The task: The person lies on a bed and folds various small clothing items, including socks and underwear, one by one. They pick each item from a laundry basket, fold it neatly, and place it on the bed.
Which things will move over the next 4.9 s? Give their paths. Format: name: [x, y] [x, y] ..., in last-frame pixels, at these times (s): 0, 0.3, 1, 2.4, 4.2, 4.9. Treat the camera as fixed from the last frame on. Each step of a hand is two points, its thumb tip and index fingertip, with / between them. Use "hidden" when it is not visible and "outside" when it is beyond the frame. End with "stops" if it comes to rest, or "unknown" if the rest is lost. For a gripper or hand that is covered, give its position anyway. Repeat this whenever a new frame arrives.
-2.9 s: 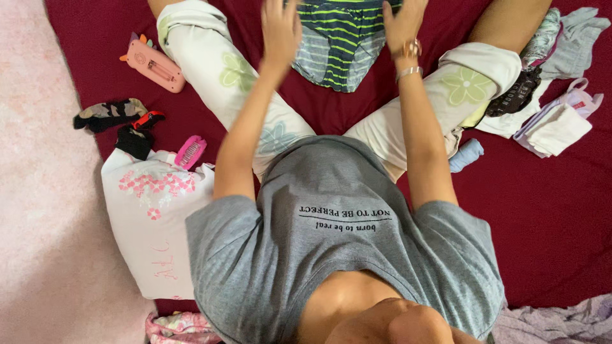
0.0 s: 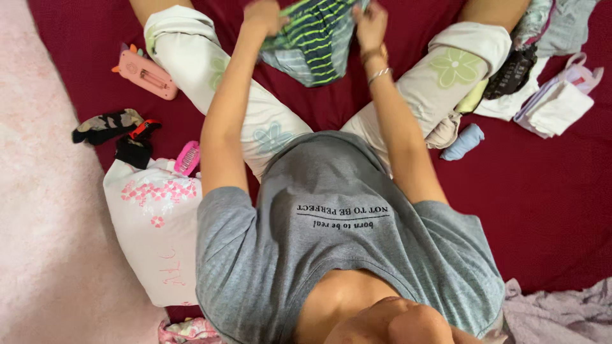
navy and green striped underwear: [314, 38] [315, 42] [321, 33] [319, 36] [320, 19] [321, 25]
left hand: [288, 28]/[274, 28] [290, 57]/[292, 56] [281, 9]/outside [291, 66]/[287, 44] [293, 35]/[292, 27] [293, 34]/[285, 27]
right hand: [354, 4]/[360, 9] [324, 2]/outside [353, 31]/[368, 4] [324, 75]/[327, 67] outside [329, 46]/[317, 30]

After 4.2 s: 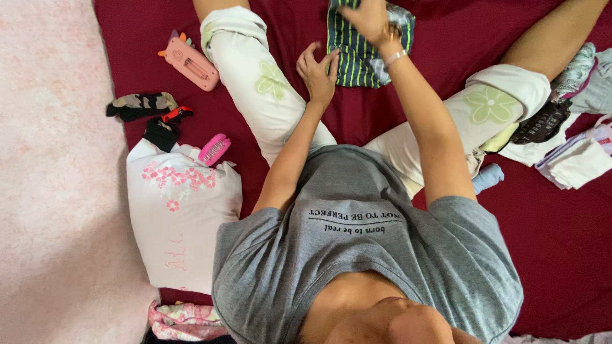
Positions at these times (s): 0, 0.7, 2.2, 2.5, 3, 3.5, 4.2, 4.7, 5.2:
navy and green striped underwear: [365, 46] [365, 52] [346, 55] [354, 63] [353, 76] [353, 79] [354, 87] stops
left hand: [336, 57]/[337, 49] [335, 55]/[329, 48] [322, 55]/[318, 27] [340, 45]/[356, 21] [335, 73]/[324, 59] [342, 110]/[334, 106] [342, 118]/[335, 107] [348, 131]/[350, 113] [355, 124]/[360, 108]
right hand: [344, 15]/[351, 4] [371, 73]/[363, 56] [380, 78]/[385, 68] [357, 114]/[365, 113] [350, 130]/[347, 116] [354, 125]/[354, 119] [359, 123]/[364, 112] [355, 125]/[355, 115] [360, 114]/[371, 107]

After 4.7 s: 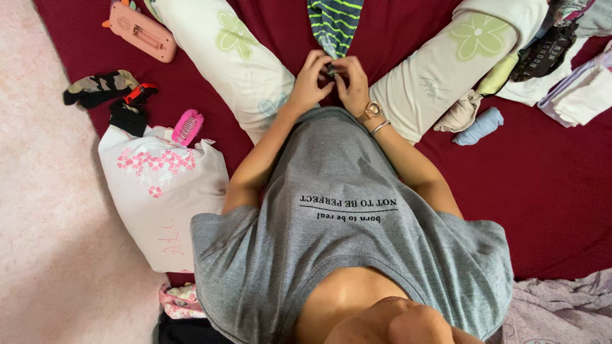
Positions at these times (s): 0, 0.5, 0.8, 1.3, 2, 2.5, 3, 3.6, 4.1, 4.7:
navy and green striped underwear: [334, 29] [336, 28] [329, 27] [325, 33] [332, 27] [332, 21] [337, 23] [332, 24] outside outside
left hand: [330, 83]/[331, 62] [338, 74]/[342, 54] [329, 68]/[320, 51] [317, 70]/[309, 57] [328, 73]/[325, 58] [327, 41]/[316, 50] [332, 7]/outside [322, 9]/outside outside outside
right hand: [337, 76]/[336, 63] [343, 62]/[354, 51] [339, 76]/[334, 56] [330, 82]/[322, 64] [333, 68]/[335, 54] [330, 65]/[330, 40] [328, 55]/[327, 36] [333, 52]/[331, 37] outside outside

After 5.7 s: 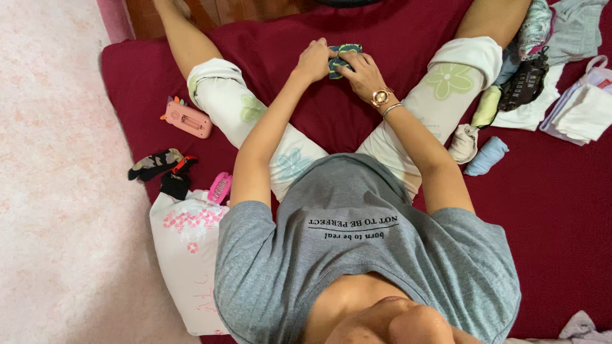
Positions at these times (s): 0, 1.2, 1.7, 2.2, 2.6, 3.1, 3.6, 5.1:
navy and green striped underwear: [341, 59] [334, 52] [332, 53] [335, 57] [331, 68] [338, 74] [512, 120] [513, 143]
left hand: [329, 63]/[335, 55] [321, 53]/[335, 35] [321, 54]/[330, 45] [325, 57]/[326, 53] [329, 64]/[330, 55] [333, 68]/[338, 63] [337, 84]/[340, 68] [337, 70]/[340, 53]
right hand: [349, 74]/[339, 68] [337, 44]/[341, 39] [337, 39]/[339, 37] [343, 46]/[343, 42] [341, 60]/[344, 56] [348, 78]/[344, 60] [491, 103]/[508, 108] outside

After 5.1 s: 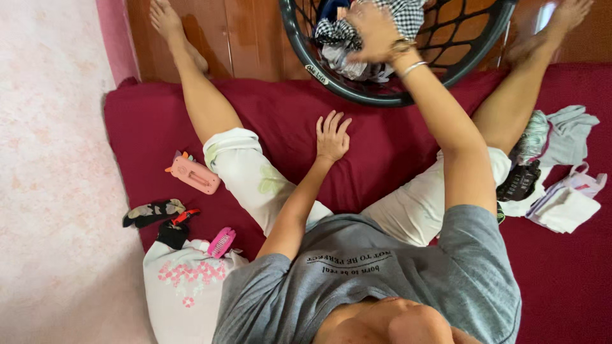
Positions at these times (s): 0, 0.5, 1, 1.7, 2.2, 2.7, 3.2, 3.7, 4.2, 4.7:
leaf-print light blue underwear: hidden hidden hidden [351, 42] [381, 40] [384, 140] [390, 151] [354, 135] [365, 134] [347, 135]
black and white checkered garment: [382, 21] hidden hidden [438, 26] hidden hidden hidden hidden hidden hidden
left hand: [345, 132]/[349, 118] [348, 134]/[352, 120] [348, 135]/[353, 122] [352, 135]/[356, 121] [355, 128]/[358, 114] [330, 115]/[330, 100] [364, 179]/[366, 159] [327, 151]/[329, 138] [339, 152]/[335, 145] [296, 118]/[291, 120]
right hand: [351, 61]/[349, 13] [358, 46]/[352, 41] [349, 50]/[344, 51] [352, 68]/[352, 69] [390, 26]/[385, 18] [429, 114]/[443, 89] [409, 122]/[416, 102] [361, 172]/[361, 154] [402, 126]/[406, 127] [417, 132]/[404, 130]

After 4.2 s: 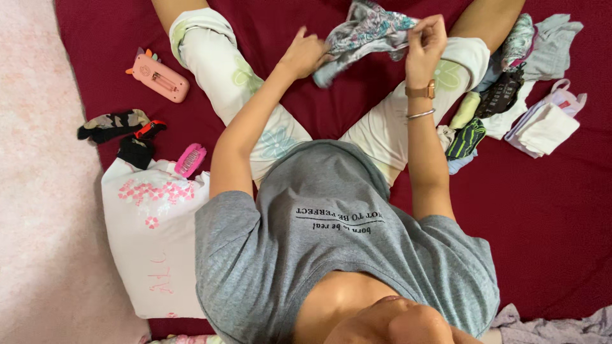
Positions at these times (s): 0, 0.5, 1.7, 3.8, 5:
leaf-print light blue underwear: [365, 36] [345, 33] [397, 89] [334, 45] [341, 53]
left hand: [331, 58]/[327, 49] outside/[278, 1] [370, 75]/[388, 48] [285, 5]/[276, 2] [284, 41]/[287, 21]
right hand: [411, 26]/[416, 28] [427, 35]/[413, 32] [413, 81]/[429, 81] [389, 25]/[391, 22] [289, 69]/[310, 33]

